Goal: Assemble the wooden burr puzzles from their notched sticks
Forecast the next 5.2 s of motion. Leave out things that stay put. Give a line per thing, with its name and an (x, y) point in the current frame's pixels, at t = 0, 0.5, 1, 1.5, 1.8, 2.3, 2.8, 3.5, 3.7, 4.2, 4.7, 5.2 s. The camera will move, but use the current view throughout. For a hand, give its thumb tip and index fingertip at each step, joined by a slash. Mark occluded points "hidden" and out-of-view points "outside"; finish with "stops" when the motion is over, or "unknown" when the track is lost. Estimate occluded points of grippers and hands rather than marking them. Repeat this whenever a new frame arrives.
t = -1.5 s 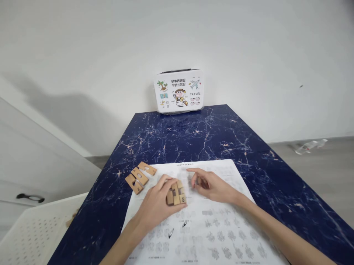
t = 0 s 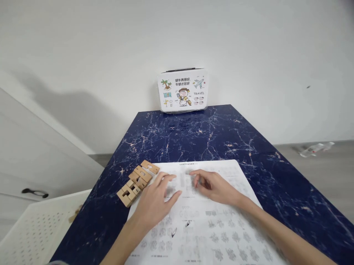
flat brown notched wooden slat: (138, 181) (138, 181) (138, 181) (138, 181) (138, 181) (138, 181) (134, 178) (140, 177) (148, 178) (160, 182) (174, 187) (174, 183)
flat brown wooden slat with closed slot: (143, 174) (143, 174) (143, 174) (143, 174) (143, 174) hidden hidden hidden hidden (171, 180) (181, 180) (181, 181)
flat brown notched wooden slat: (150, 168) (150, 168) (150, 168) (150, 168) (150, 168) (153, 168) (156, 168) (162, 170) (169, 173) (178, 176) (189, 178) (189, 179)
left hand: (177, 190)/(176, 180) (183, 183)/(184, 184) (182, 182)/(183, 184) (179, 178)/(181, 180) (178, 175)/(178, 175) (171, 168)/(158, 156) (164, 166)/(150, 157) (172, 170)/(159, 158) (181, 176)/(170, 160) (168, 165)/(170, 161) (175, 171)/(179, 162) (177, 205)/(177, 171)
right hand: (200, 188)/(188, 178) (201, 188)/(188, 178) (201, 187)/(188, 178) (200, 187)/(188, 178) (200, 187)/(189, 180) (199, 186)/(189, 179) (199, 186)/(189, 179) (200, 186)/(189, 179) (200, 186)/(189, 178) (200, 186)/(189, 179) (194, 190)/(187, 172) (190, 191)/(188, 168)

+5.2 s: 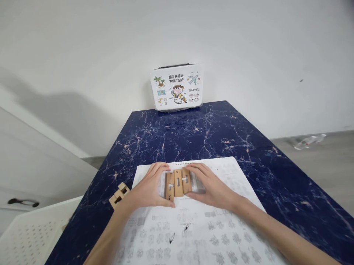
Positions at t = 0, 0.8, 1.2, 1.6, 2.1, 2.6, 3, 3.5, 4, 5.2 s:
flat brown notched wooden slat: (170, 186) (170, 184) (170, 184) (169, 185) (165, 179) (170, 172) (169, 162) (184, 170) (183, 170) (181, 171)
flat brown wooden slat with closed slot: (178, 183) (178, 183) (178, 183) (179, 183) (176, 196) (175, 199) (186, 169) (193, 163) (191, 164) (189, 166)
left hand: (174, 210)/(174, 172) (174, 202)/(174, 173) (174, 201)/(175, 172) (169, 198)/(177, 172) (165, 183)/(164, 178) (167, 176)/(166, 178) (165, 165)/(167, 172) (179, 175)/(184, 177) stops
right hand: (188, 193)/(184, 169) (188, 194)/(185, 170) (188, 197)/(183, 170) (182, 202)/(177, 172) (181, 203)/(174, 184) (181, 202)/(182, 196) (194, 175)/(193, 176) (197, 171)/(196, 172) (196, 173)/(193, 170) (196, 175)/(191, 173)

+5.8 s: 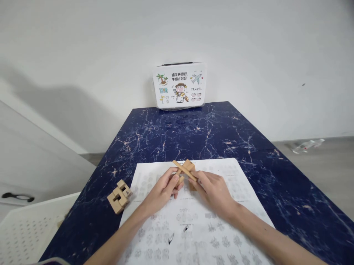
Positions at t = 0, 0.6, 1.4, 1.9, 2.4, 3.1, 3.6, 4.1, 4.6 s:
flat brown notched wooden slat: (185, 169) (186, 177) (188, 175) (183, 190) (178, 183) (181, 178) stops
flat brown wooden slat with closed slot: (185, 171) (187, 173) (191, 170) (187, 184) (182, 177) (186, 173) (189, 175) (194, 179) (194, 178)
flat brown notched wooden slat: (192, 185) (192, 185) (192, 185) (192, 185) (191, 180) (194, 173) (196, 173) (189, 182) (187, 180)
left hand: (180, 174)/(184, 178) (184, 175)/(187, 185) (172, 167)/(174, 181) (183, 173)/(183, 185) (175, 168)/(176, 179) (180, 170)/(182, 177) (181, 173)/(182, 175) (184, 180)/(185, 176) (183, 177)/(182, 177)
right hand: (192, 180)/(194, 186) (194, 178)/(195, 182) (197, 175)/(195, 175) (189, 186)/(187, 185) (187, 194)/(186, 166) (193, 182)/(194, 161) (191, 188)/(194, 160) (183, 201)/(189, 167) (184, 200)/(189, 166)

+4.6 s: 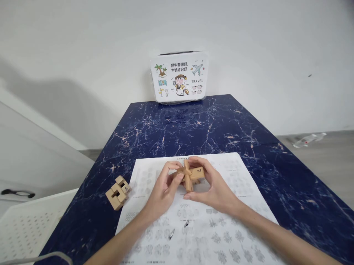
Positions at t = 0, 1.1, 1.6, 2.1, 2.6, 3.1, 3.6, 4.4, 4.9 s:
flat brown notched wooden slat: (182, 174) (180, 171) (183, 169) (185, 168) (219, 159) (235, 162) stops
flat brown wooden slat with closed slot: (194, 174) (194, 173) (194, 172) (195, 170) (224, 159) (239, 164) stops
flat brown notched wooden slat: (188, 177) (187, 175) (188, 176) (189, 175) (225, 162) (238, 166) stops
pale square notched wooden stick: (113, 200) (113, 200) (113, 200) (113, 200) (113, 200) (115, 205) (117, 198) (182, 184) (180, 181)
pale square notched wooden stick: (118, 193) (118, 193) (118, 193) (118, 193) (118, 193) (119, 198) (121, 194) (188, 182) (187, 181)
pale notched wooden stick marked 3: (123, 185) (123, 185) (123, 185) (123, 185) (123, 185) (125, 189) (127, 186) (193, 179) (193, 179)
left hand: (183, 173)/(182, 173) (180, 171)/(179, 171) (182, 169)/(180, 170) (183, 167)/(184, 167) (168, 179)/(171, 175) (129, 205)/(112, 185) (130, 196)/(119, 180) (198, 195)/(194, 167) (183, 196)/(181, 175)
right hand: (184, 197)/(189, 162) (183, 194)/(189, 162) (184, 192)/(189, 162) (185, 187)/(188, 162) (216, 168)/(219, 155) (234, 165)/(239, 149) (195, 191)/(190, 178) (199, 163)/(198, 164) (194, 192)/(187, 169)

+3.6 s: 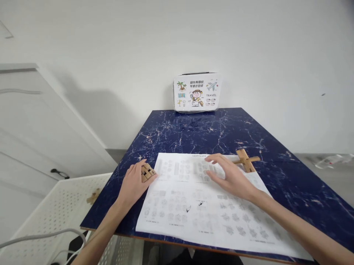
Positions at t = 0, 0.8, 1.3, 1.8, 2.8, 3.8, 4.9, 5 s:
pale square notched wooden stick: (144, 177) (197, 171) (195, 169) (192, 158) (197, 157) (201, 162) stops
pale square notched wooden stick: (147, 174) (203, 168) (201, 166) (205, 160) stops
pale notched wooden stick marked 3: (150, 170) (205, 170) (206, 169) (210, 161) (206, 165) stops
left hand: (155, 175)/(148, 162) (210, 180)/(208, 158) (198, 180)/(196, 164) (193, 162)/(196, 152) (195, 150)/(207, 156) (203, 159)/(210, 158) (204, 159)/(214, 169) (203, 158)/(213, 168)
right hand: (208, 171)/(205, 162) (212, 153)/(211, 156) (207, 177)/(202, 159) (208, 167)/(208, 150) (206, 168)/(207, 150) (208, 167)/(207, 146) (203, 168)/(204, 151) (203, 168)/(204, 151)

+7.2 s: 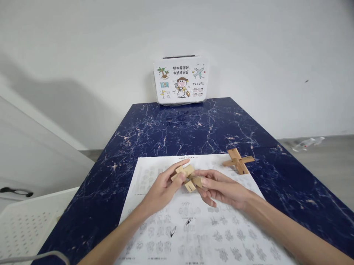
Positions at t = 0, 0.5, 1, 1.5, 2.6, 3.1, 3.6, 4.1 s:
pale square notched wooden stick: (183, 174) (190, 180) (186, 184) (184, 181) (185, 192) (190, 165) (218, 152) (219, 151)
pale square notched wooden stick: (197, 182) (195, 185) (192, 181) (191, 185) (189, 194) (192, 167) (217, 154) (220, 152)
pale notched wooden stick marked 3: (186, 180) (188, 187) (191, 189) (188, 188) (189, 193) (191, 167) (216, 151) (219, 150)
left hand: (186, 173)/(190, 162) (187, 179)/(194, 169) (203, 206)/(196, 170) (197, 201)/(193, 168) (196, 210)/(197, 172) (189, 181)/(182, 157) (187, 177)/(184, 162) (187, 177)/(189, 173)
right hand: (199, 182)/(190, 184) (190, 187)/(188, 189) (192, 178)/(188, 189) (189, 187)/(186, 193) (192, 183)/(203, 194) (198, 164)/(206, 187) (213, 152)/(212, 160) (195, 167)/(199, 181)

